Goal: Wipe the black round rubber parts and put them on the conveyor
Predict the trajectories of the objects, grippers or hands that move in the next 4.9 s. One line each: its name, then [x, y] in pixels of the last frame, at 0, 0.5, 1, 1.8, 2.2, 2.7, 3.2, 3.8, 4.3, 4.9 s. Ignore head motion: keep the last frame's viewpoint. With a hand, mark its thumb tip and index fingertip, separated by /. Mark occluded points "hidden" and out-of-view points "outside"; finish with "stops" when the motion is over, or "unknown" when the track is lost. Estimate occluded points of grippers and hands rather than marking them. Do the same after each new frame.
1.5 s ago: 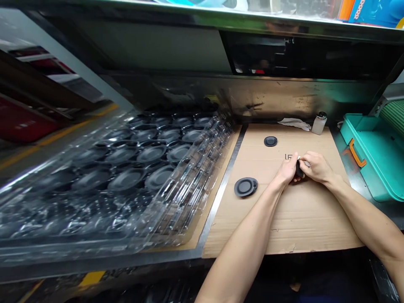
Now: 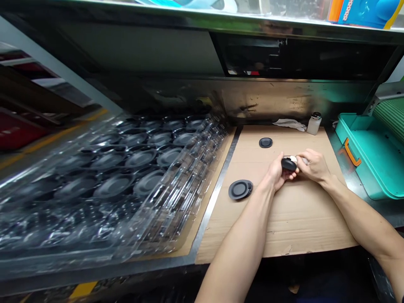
black round rubber part: [288, 164] [281, 158] [286, 153] [281, 152] [274, 152] [291, 160] [291, 159] [274, 154] [284, 154] [282, 158]
cream half-round sponge: hidden [301, 160] [303, 149] [296, 153] [299, 164] hidden hidden [294, 163] [280, 160] [284, 162]
small twisted white cloth: [294, 159] [322, 168] [320, 165] [320, 165] [308, 166] [296, 166] [297, 170] [312, 165] [322, 162] [322, 162]
left hand: [284, 152]/[297, 163] [275, 153]/[292, 155] [274, 145]/[287, 146] [277, 148]/[281, 145] [265, 146]/[275, 143] [285, 149]/[295, 145] [285, 151]/[294, 148] [266, 149]/[276, 143] [275, 149]/[285, 144] [277, 151]/[285, 151]
right hand: [299, 157]/[297, 160] [319, 151]/[318, 149] [297, 156]/[298, 150] [292, 160]/[293, 154] [311, 155]/[314, 150] [294, 156]/[292, 157] [296, 161]/[293, 162] [297, 163]/[298, 157] [284, 166]/[280, 159] [297, 166]/[287, 162]

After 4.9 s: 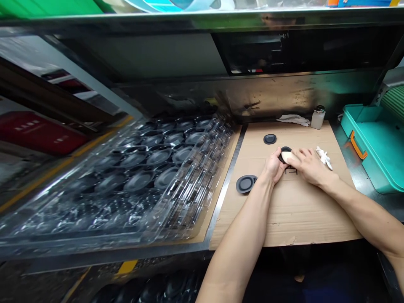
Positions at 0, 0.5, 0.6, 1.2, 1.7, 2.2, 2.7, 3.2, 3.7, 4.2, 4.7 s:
black round rubber part: [285, 154] [285, 155] [285, 155] [285, 156] [285, 151] [292, 151] [290, 163] [253, 171] [252, 184] [294, 294] [311, 284]
cream half-round sponge: [287, 157] [295, 150] [295, 151] [288, 156] [303, 149] [304, 149] [303, 149] [303, 150] [306, 156] stops
left hand: [280, 147]/[288, 147] [279, 148]/[287, 149] [279, 148]/[286, 149] [280, 148]/[290, 149] [283, 145]/[287, 142] [304, 155]/[292, 139] [296, 164]/[289, 154] [264, 175]/[257, 156] [258, 192]/[259, 176] outside/[300, 274] [316, 302]/[313, 275]
right hand: [300, 161]/[290, 158] [302, 156]/[296, 155] [300, 156]/[296, 155] [293, 166]/[283, 161] [301, 160]/[299, 155] [302, 158]/[299, 153] [302, 159]/[299, 153] [302, 159]/[299, 154] [301, 156]/[299, 152] outside outside

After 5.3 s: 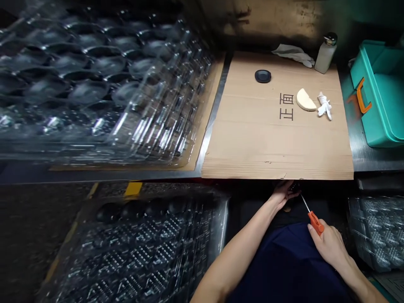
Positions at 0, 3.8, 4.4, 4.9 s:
orange air blow gun: [315, 221] hidden [403, 181] [403, 181]
left hand: [295, 179]/[295, 180] [174, 218]/[137, 213] [247, 184]/[253, 190] outside/[403, 111]
right hand: [312, 225]/[315, 232] [284, 176]/[284, 178] [317, 168]/[311, 171] unknown

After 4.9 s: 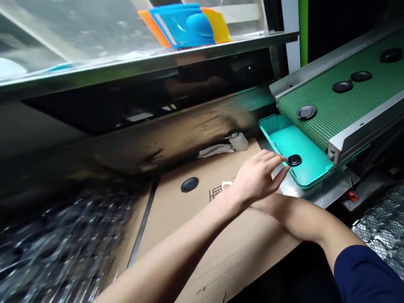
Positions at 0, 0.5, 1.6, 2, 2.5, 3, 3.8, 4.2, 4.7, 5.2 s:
black round rubber part: [306, 112] [304, 111] [206, 196] [208, 194] [207, 198] [209, 194] [214, 194] [221, 193] [219, 195] [213, 194]
cream half-round sponge: [227, 185] hidden [219, 176] [206, 198] [209, 191] [218, 186] [224, 201] [223, 183] [214, 184] [221, 201]
left hand: [286, 168]/[288, 165] [305, 107]/[298, 107] [215, 188]/[215, 183] [204, 185]/[211, 181] [205, 186]/[216, 181] [198, 183]/[215, 179] [209, 183]/[220, 179] [214, 184]/[224, 179] [214, 185]/[221, 182] [210, 184]/[219, 183]

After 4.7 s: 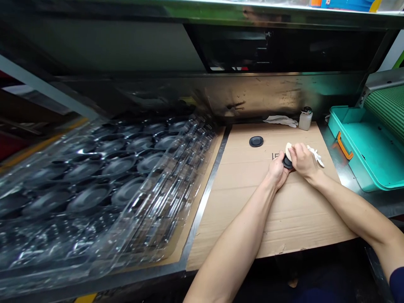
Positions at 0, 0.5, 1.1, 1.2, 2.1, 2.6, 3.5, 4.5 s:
black round rubber part: [288, 162] [287, 159] [285, 161] [287, 160] [278, 157] [277, 156] [286, 160] [288, 162]
cream half-round sponge: [288, 151] [290, 168] [291, 168] [289, 166] [315, 142] [319, 145] stops
small twisted white cloth: [316, 156] [316, 156] [316, 156] [316, 156] [316, 156] [300, 151] [289, 160] [297, 157]
left hand: [282, 152]/[291, 152] [283, 149]/[291, 152] [279, 151]/[288, 151] [281, 151]/[290, 151] [269, 150]/[281, 147] [269, 148]/[281, 147] [280, 151]/[292, 149] [283, 154]/[295, 156]
right hand: [290, 150]/[291, 153] [288, 158]/[291, 161] [291, 156]/[293, 159] [290, 155]/[291, 158] [317, 139]/[318, 138] [298, 152]/[296, 151] [290, 163]/[288, 165] [297, 154]/[295, 156]

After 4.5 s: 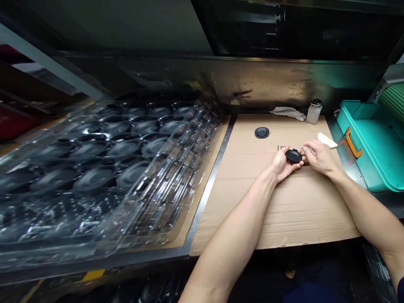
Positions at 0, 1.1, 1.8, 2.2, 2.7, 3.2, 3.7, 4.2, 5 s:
black round rubber part: [294, 156] [299, 163] [302, 163] [302, 164] [284, 151] [285, 151] [288, 149] [287, 148] [295, 146]
cream half-round sponge: [326, 140] [326, 140] [326, 140] [326, 140] [326, 140] [326, 140] [319, 137] [292, 149] [333, 123]
small twisted white cloth: [304, 151] hidden hidden hidden [308, 154] [310, 153] [316, 162] stops
left hand: [289, 147]/[301, 150] [296, 143]/[302, 165] [302, 147]/[303, 170] [302, 147]/[303, 168] [275, 145]/[292, 146] [274, 141]/[294, 146] [280, 140]/[291, 137] [279, 142]/[292, 141] [308, 153]/[291, 128]
right hand: [304, 148]/[301, 151] [301, 154]/[300, 159] [304, 155]/[302, 159] [304, 155]/[301, 158] [306, 154]/[302, 156] [306, 153]/[302, 153] [315, 144]/[314, 139] [296, 158]/[291, 155] [328, 131]/[329, 127]

